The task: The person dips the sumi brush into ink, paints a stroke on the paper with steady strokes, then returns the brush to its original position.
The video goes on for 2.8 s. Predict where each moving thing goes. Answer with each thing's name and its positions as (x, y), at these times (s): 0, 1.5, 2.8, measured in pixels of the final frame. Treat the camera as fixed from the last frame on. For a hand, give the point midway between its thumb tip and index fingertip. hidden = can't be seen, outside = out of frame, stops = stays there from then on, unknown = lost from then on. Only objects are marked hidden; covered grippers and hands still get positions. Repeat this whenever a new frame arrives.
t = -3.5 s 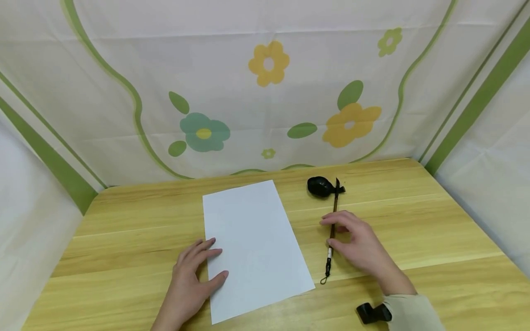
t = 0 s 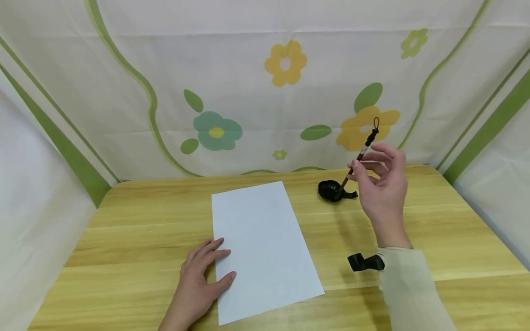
brown-handled sumi brush: (356, 164) (372, 169) (367, 175)
right hand: (365, 154) (377, 163) (378, 171)

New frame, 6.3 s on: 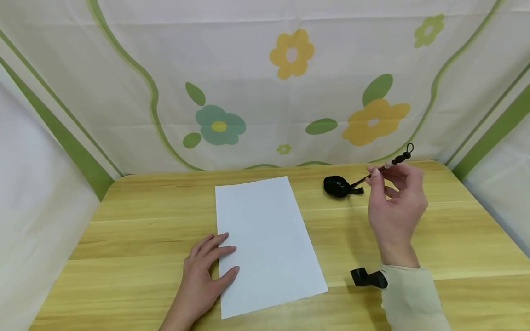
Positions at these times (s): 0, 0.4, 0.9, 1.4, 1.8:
brown-handled sumi brush: (376, 172) (377, 172) (377, 172) (369, 170) (336, 171)
right hand: (386, 166) (386, 166) (388, 165) (377, 165) (341, 170)

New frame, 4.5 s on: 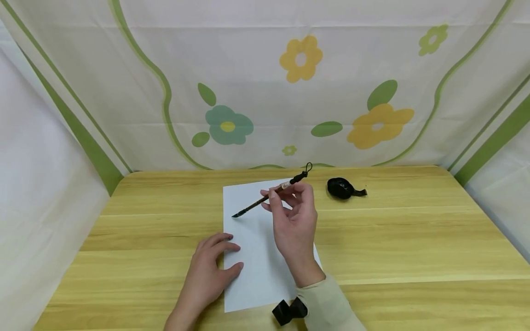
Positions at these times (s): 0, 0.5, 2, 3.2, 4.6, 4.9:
brown-handled sumi brush: (267, 197) (266, 198) (260, 200) stops
right hand: (276, 191) (275, 191) (266, 196) (262, 198) stops

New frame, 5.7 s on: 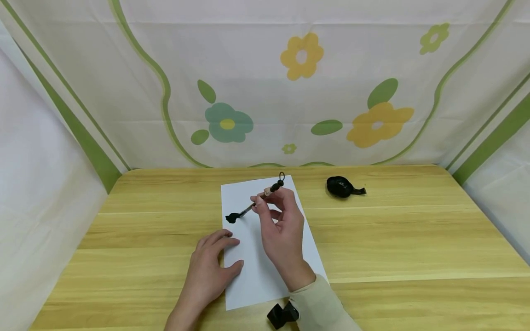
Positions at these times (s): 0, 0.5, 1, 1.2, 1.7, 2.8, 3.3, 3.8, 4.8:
brown-handled sumi brush: (257, 202) (258, 202) (252, 206) (256, 204) (262, 202) (273, 199) (275, 198) (277, 197) (281, 196)
right hand: (259, 198) (259, 198) (253, 204) (256, 202) (264, 199) (275, 194) (277, 193) (279, 193) (283, 191)

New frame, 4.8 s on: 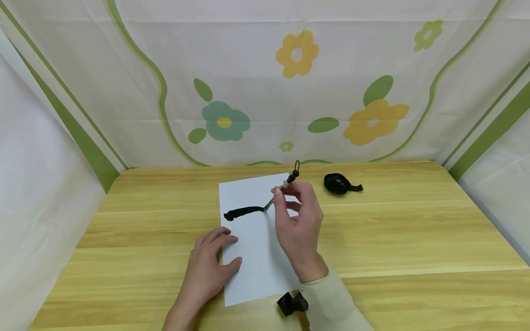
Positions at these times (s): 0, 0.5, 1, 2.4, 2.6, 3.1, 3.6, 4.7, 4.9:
brown-handled sumi brush: (277, 193) (279, 193) (283, 191) (290, 189) (291, 189) (296, 188) (297, 187) (303, 186) (303, 186)
right hand: (280, 188) (283, 188) (285, 186) (294, 184) (295, 184) (300, 182) (301, 182) (306, 180) (307, 180)

